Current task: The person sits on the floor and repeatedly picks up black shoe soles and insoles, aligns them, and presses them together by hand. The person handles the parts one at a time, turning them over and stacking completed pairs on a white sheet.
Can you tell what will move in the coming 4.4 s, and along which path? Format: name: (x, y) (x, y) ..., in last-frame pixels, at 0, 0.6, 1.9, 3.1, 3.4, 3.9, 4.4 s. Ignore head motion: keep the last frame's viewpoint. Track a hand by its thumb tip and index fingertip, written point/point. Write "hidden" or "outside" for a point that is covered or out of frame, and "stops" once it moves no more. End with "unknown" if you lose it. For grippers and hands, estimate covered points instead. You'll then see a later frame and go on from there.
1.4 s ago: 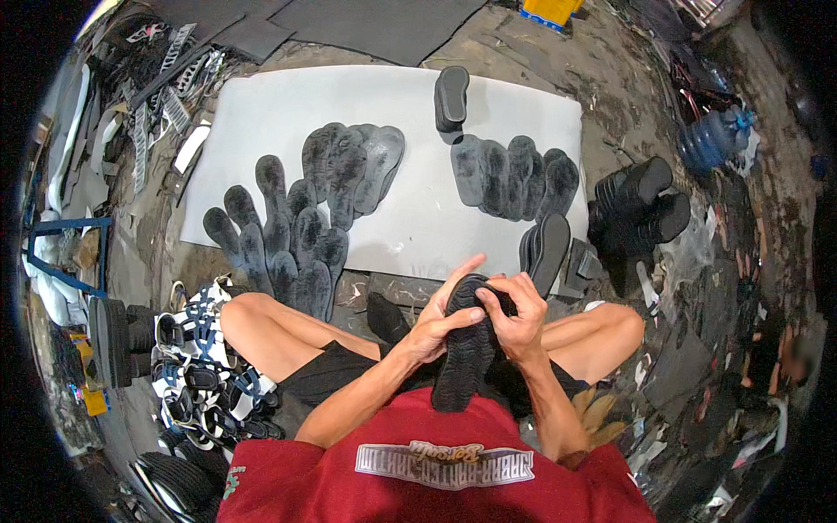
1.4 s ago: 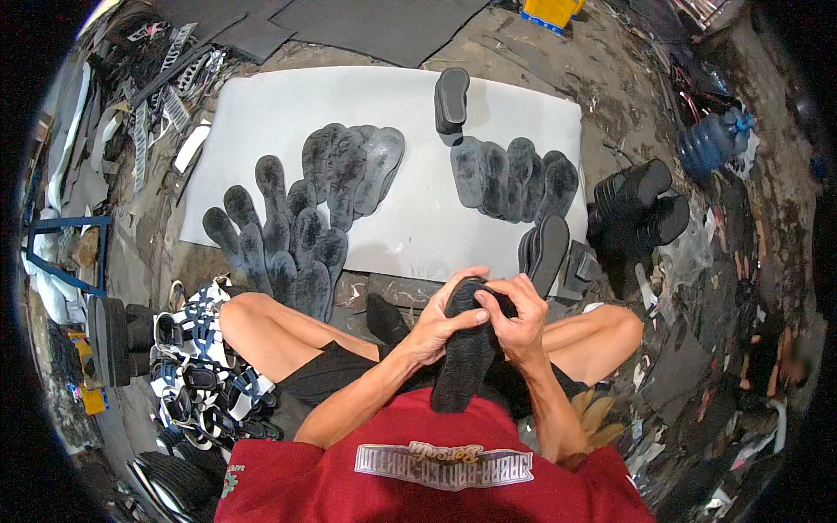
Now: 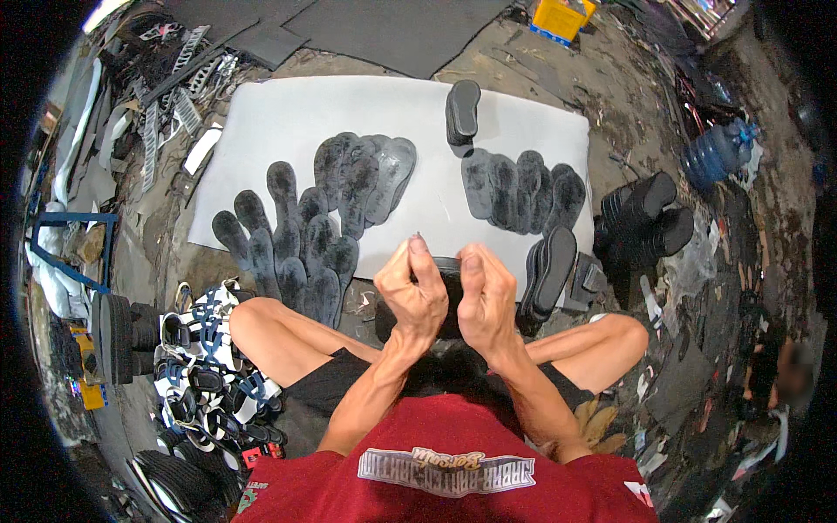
black sandal sole with wavy tread: (447, 294) (458, 311) (427, 247) (471, 116) (459, 112) (442, 207) hidden
stack of black sandal soles: (462, 114) (462, 114) (462, 114) (462, 114) (457, 111) (428, 198) (431, 241)
left hand: (427, 246)/(428, 272) (409, 255)/(432, 273) (403, 267)/(426, 290) (427, 292)/(423, 290) (426, 295)/(424, 295) (425, 238)/(377, 216) (447, 270)/(409, 224)
right hand: (460, 257)/(465, 273) (489, 256)/(474, 279) (446, 273)/(450, 282) (472, 112)/(481, 124) (450, 112)/(456, 122) (438, 219)/(431, 211) (488, 258)/(492, 242)

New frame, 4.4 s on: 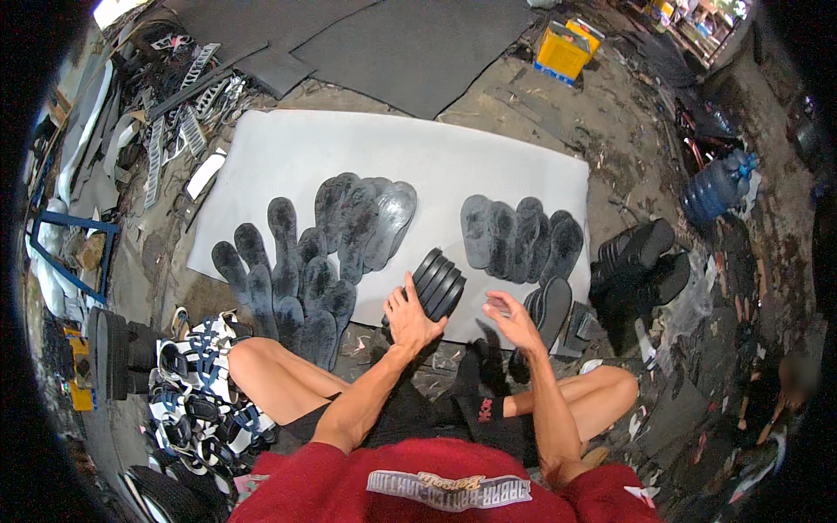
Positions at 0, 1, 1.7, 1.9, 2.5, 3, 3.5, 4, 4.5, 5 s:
stack of black sandal soles: (549, 314) (549, 314) (538, 322) (534, 321) (537, 310) (544, 314) (556, 326) (553, 317) (526, 314) (533, 306)
left hand: (442, 318)/(406, 272) (443, 330)/(410, 282) (421, 294)/(413, 284) (416, 294)/(418, 296) (418, 314)/(406, 297) (522, 347)/(514, 305) (541, 357)/(542, 304) (535, 347)/(538, 291) (518, 345)/(524, 290) (534, 332)/(519, 283)
right hand: (482, 309)/(488, 292) (435, 285)/(444, 253) (544, 323)/(541, 326) (530, 323)/(552, 324) (520, 329)/(569, 302) (522, 343)/(574, 309) (571, 334)/(594, 297) (609, 320)/(604, 302) (563, 320)/(573, 304) (560, 326)/(577, 321)

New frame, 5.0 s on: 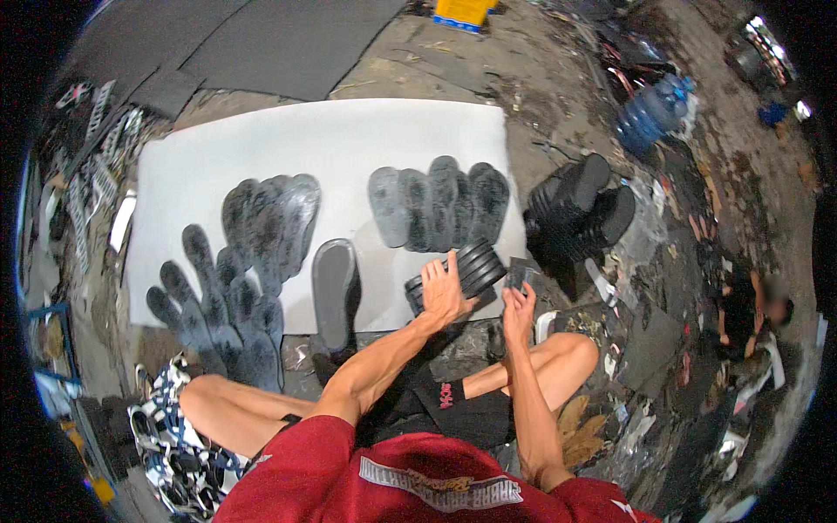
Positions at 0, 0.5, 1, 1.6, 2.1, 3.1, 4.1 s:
stack of black sandal soles: (336, 294) (336, 294) (340, 292) (322, 112) (333, 129) (322, 130) (322, 130)
stack of black sandal soles: (460, 277) (408, 294) (377, 296) (353, 106) (361, 122) (354, 127) (354, 127)
left hand: (472, 299)/(443, 251) (394, 286)/(348, 263) (350, 303)/(338, 298) (330, 124)/(328, 129) (336, 133)/(337, 144) (318, 316)/(331, 337) (317, 358)/(318, 356)
right hand: (499, 288)/(518, 277) (423, 292)/(408, 287) (390, 300)/(396, 281) (365, 117)/(371, 113) (368, 126)/(366, 138) (421, 295)/(427, 286) (587, 178)/(575, 187)

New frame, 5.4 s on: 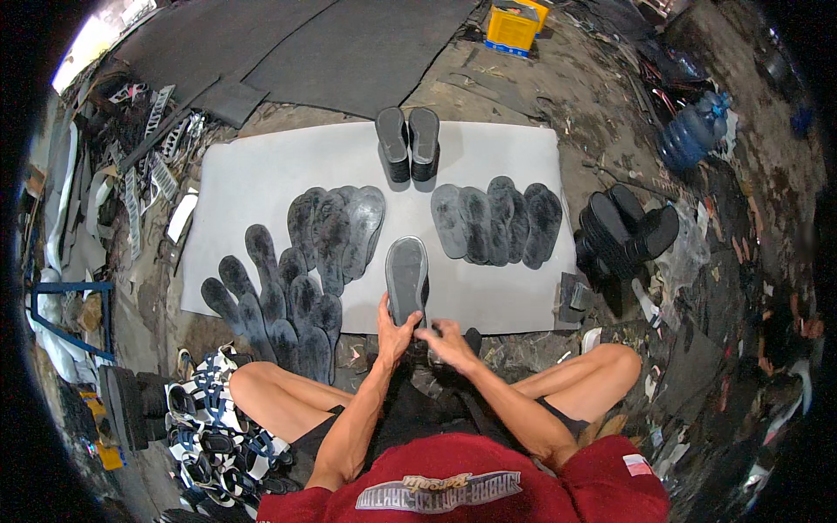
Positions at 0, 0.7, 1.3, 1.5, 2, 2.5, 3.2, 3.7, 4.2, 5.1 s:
stack of black foam midsoles: (407, 284) (401, 286) (387, 315) stops
black foam midsole: (407, 278) (407, 282) (394, 263) (359, 260) (316, 361) (358, 373) (371, 387) (373, 388) (378, 391) (476, 371)
thin black treaded outsole: (475, 224) (482, 217) (520, 359) (460, 400) (432, 409) (447, 365) (375, 410) (371, 404) (371, 409) (485, 401)
left hand: (419, 314)/(384, 293) (419, 327)/(381, 306) (403, 278)/(366, 255) (332, 239)/(329, 220) (259, 320)/(280, 293) (287, 329)/(312, 289) (324, 365)/(358, 288) (328, 368)/(361, 288) (342, 357)/(365, 311) (421, 357)/(480, 357)
right hand: (421, 326)/(434, 315) (483, 229)/(495, 227) (567, 299)/(544, 300) (479, 354)/(454, 365) (434, 382)/(403, 386) (468, 345)/(445, 327) (404, 419)/(406, 376) (402, 415)/(403, 372) (402, 412)/(400, 369) (540, 321)/(537, 311)

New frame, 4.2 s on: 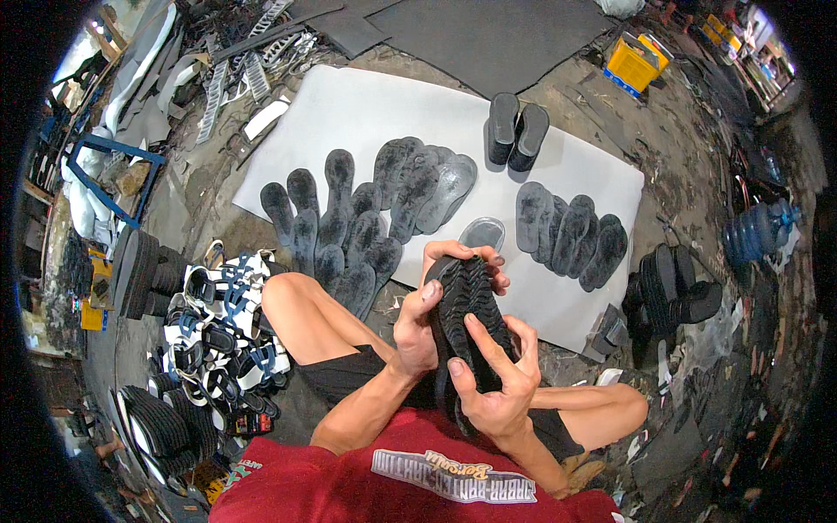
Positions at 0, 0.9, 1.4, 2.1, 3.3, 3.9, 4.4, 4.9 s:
black foam midsole: (446, 333) (537, 351) (535, 359) (509, 370) (517, 333) (488, 308) (490, 282) (479, 265)
thin black treaded outsole: (471, 333) (547, 372) (540, 373) (509, 373) (516, 337) (488, 308) (490, 282) (479, 265)
left hand: (436, 284)/(468, 251) (483, 321)/(530, 342) (498, 339)/(536, 387) (501, 306)/(532, 312) (513, 278)/(497, 297) (445, 259)/(466, 277) (445, 274)/(454, 272) (439, 278)/(450, 296)
right hand: (451, 365)/(472, 320) (595, 326)/(594, 317) (576, 331)/(581, 324) (517, 341)/(535, 321) (532, 292)/(519, 308) (524, 294)/(510, 291) (513, 296)/(498, 314) (489, 299)/(487, 302)

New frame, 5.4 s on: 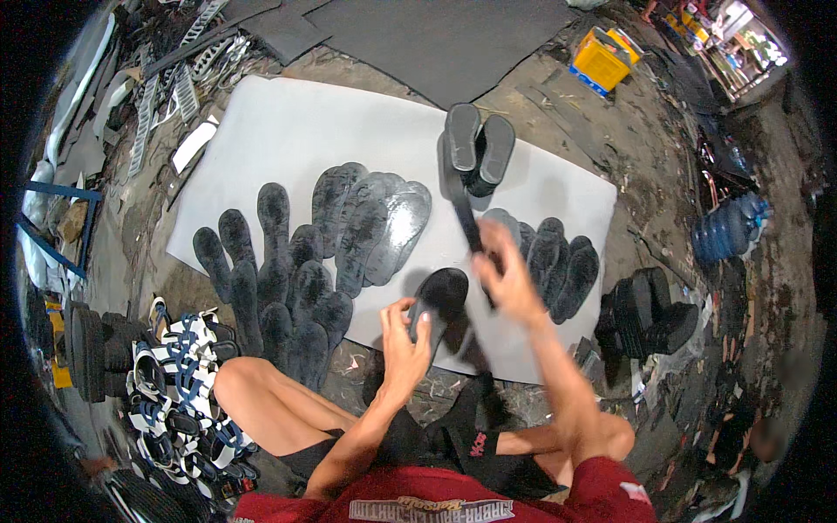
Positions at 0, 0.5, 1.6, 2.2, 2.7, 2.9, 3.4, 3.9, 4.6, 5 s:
stack of black foam midsoles: (437, 309) (432, 325) (444, 326) (463, 344) stops
black foam midsole: (468, 229) (478, 119) (489, 124) stops
thin black treaded outsole: (468, 229) (478, 123) (488, 129) stops
thin black outsole: (519, 262) (519, 262) (515, 291) stops
thin black treaded outsole: (577, 281) (577, 281) (577, 281) (586, 273) (527, 460) (469, 456) (491, 444) (507, 449) (463, 477) (462, 477)
black foam midsole: (437, 305) (433, 323) (421, 303) (420, 296) (424, 425) (416, 450) (393, 433) (408, 429) (428, 450) (430, 449)
left hand: (422, 318)/(410, 305) (381, 341)/(377, 339) (418, 350)/(385, 321) (413, 339)/(384, 311) (436, 400)/(449, 349) (476, 432)/(488, 410) (440, 407)/(463, 378) (328, 388)/(367, 314) (393, 458)/(439, 345) (401, 449)/(447, 352)
right hand: (472, 258)/(482, 223) (496, 138)/(492, 124) (501, 324)/(503, 331) (569, 296)/(578, 295) (583, 376)/(543, 394) (503, 378)/(457, 384) (510, 419)/(457, 406) (502, 454)/(506, 407) (438, 480)/(466, 449) (438, 479)/(464, 448)

